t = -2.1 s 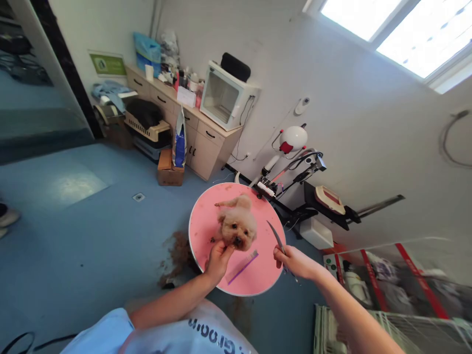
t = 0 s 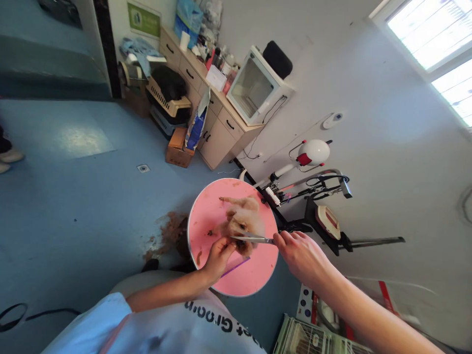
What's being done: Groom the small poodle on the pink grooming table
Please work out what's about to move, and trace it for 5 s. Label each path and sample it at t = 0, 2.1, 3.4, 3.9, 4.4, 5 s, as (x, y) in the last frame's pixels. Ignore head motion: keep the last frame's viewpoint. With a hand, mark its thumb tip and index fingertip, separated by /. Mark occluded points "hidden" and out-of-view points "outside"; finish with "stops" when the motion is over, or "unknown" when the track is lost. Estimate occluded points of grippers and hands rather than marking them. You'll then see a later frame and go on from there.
purple grooming comb: (235, 266) (235, 266) (265, 258) (262, 257) (276, 255) (240, 267)
curved steel scissors: (260, 239) (281, 246) (295, 317) (297, 320) (302, 315) (245, 273)
right hand: (286, 247)/(279, 246) (271, 249)/(269, 248) (292, 291)/(291, 301) (283, 289)/(284, 300) (280, 290)/(272, 290) (239, 266)/(235, 278)

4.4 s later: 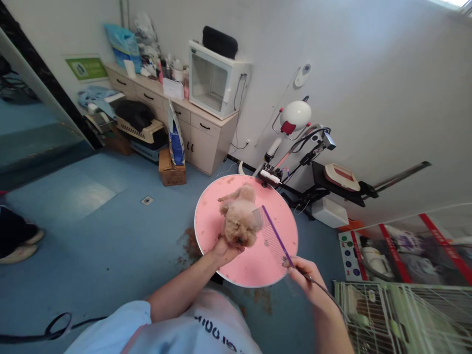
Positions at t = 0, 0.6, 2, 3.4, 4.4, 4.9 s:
purple grooming comb: (276, 236) (257, 257) (257, 267) stops
curved steel scissors: (317, 285) (263, 261) (248, 299) (262, 264) (257, 259) (264, 270)
left hand: (238, 231)/(241, 230) (239, 234)/(237, 231) (241, 237)/(248, 236) (245, 247)/(243, 248) (245, 249)/(247, 251) unknown
right hand: (288, 269)/(284, 271) (255, 257)/(255, 269) (263, 328)/(249, 314) (257, 264)/(254, 272) (267, 286)/(260, 269) (256, 274)/(258, 270)

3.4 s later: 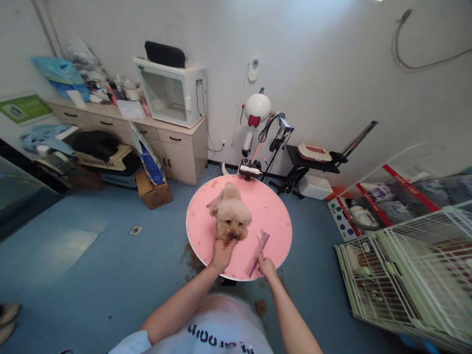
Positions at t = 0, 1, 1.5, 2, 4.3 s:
curved steel scissors: (262, 253) (252, 249) (263, 257) (258, 254) (315, 306)
right hand: (257, 254)/(256, 263) (266, 270)/(257, 257) (256, 263)/(258, 259) (248, 260)/(251, 264) (299, 342)/(293, 319)

